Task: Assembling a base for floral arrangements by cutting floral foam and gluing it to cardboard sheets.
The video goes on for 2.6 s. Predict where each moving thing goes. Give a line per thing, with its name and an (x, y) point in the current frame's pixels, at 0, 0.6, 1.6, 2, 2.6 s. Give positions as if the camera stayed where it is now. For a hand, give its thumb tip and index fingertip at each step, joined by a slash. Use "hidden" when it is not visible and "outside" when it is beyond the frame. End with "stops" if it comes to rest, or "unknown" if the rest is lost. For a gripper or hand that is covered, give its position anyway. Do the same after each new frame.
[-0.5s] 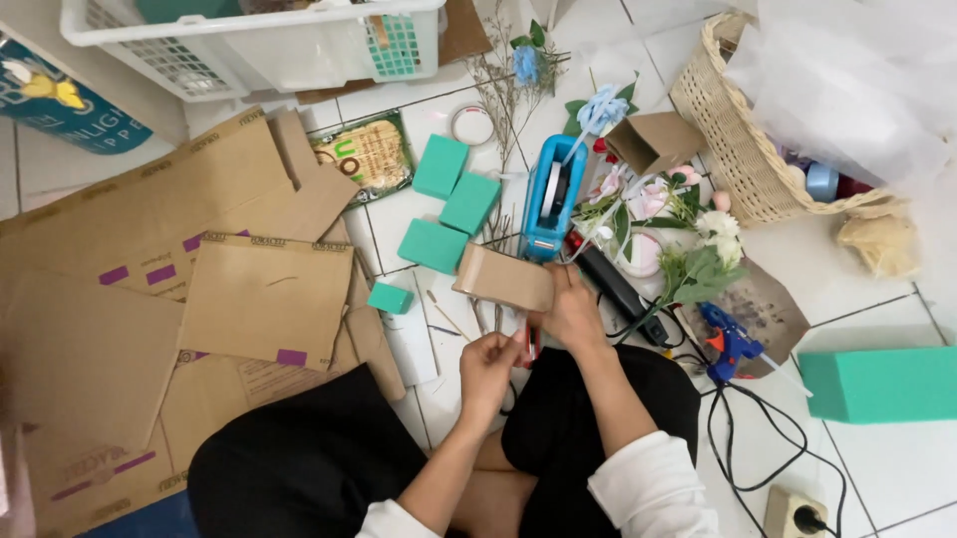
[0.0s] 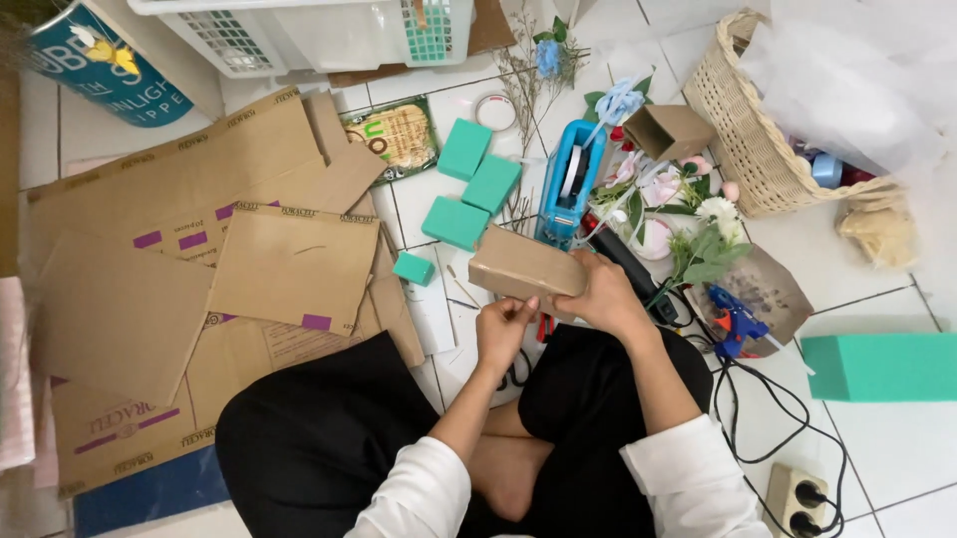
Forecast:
taped cardboard box with green foam inside: (526, 271) (508, 336) (510, 411) (543, 378) (547, 310)
left hand: (536, 298)/(535, 312) (481, 229)/(484, 224) (520, 250)/(528, 250) (465, 299)/(446, 314) (477, 415)/(476, 427)
right hand: (551, 304)/(571, 255) (539, 379)/(547, 319) (542, 446)/(539, 373) (608, 407)/(560, 344) (582, 324)/(581, 317)

